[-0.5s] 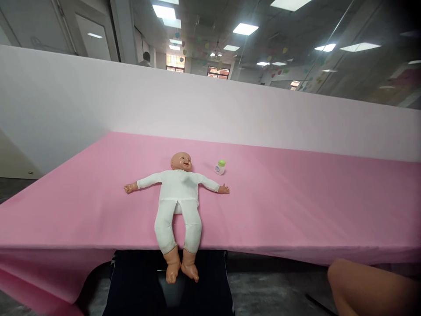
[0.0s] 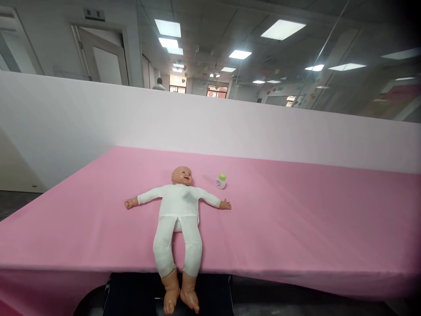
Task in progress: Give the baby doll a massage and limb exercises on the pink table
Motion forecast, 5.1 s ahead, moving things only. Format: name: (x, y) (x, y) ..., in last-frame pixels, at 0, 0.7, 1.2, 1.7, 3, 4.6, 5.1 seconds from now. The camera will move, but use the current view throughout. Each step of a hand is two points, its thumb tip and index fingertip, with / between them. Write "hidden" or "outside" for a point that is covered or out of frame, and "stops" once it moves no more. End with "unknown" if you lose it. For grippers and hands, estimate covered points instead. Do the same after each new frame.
baby doll in white outfit: (180, 206) (180, 206) (182, 208) (179, 197) (179, 197) (181, 204) (180, 204)

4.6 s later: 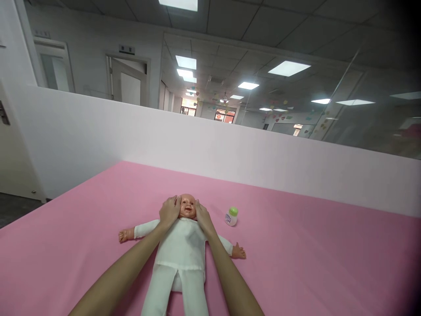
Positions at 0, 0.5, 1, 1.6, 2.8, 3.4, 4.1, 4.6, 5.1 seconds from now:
right hand: (197, 198)/(189, 204) (190, 199)/(189, 199) (193, 199)/(190, 200) (190, 201)/(190, 198) (192, 200)/(191, 197) (185, 217)/(193, 198) (188, 219)/(190, 199) stops

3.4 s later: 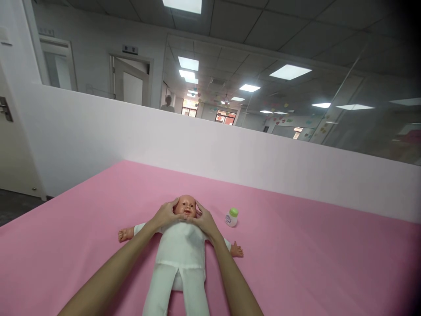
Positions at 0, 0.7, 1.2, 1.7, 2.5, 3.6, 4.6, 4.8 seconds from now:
left hand: (187, 216)/(183, 201) (184, 215)/(184, 206) (184, 217)/(182, 202) (184, 218)/(184, 205) (180, 216)/(182, 206) (158, 234)/(164, 232) (178, 231)/(172, 219) (170, 230)/(169, 223)
right hand: (187, 217)/(194, 199) (189, 220)/(191, 200) (189, 220)/(193, 199) (189, 221)/(193, 199) (192, 218)/(192, 198) (202, 240)/(197, 230) (190, 234)/(193, 221) (195, 235)/(195, 225)

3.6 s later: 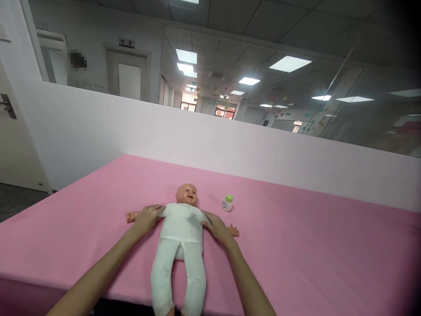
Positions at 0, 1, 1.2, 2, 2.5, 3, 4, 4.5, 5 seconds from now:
left hand: (161, 216)/(166, 215) (179, 213)/(174, 205) (171, 213)/(171, 208) (146, 210)/(144, 207) (155, 196)/(150, 200) (176, 220)/(181, 223) (167, 202)/(167, 200) (175, 215)/(176, 213) (139, 204)/(137, 206)
right hand: (200, 219)/(196, 212) (190, 215)/(192, 206) (194, 216)/(194, 209) (222, 231)/(229, 232) (228, 212)/(233, 211) (191, 231)/(184, 227) (209, 212)/(211, 206) (201, 222)/(199, 217) (234, 217)/(235, 219)

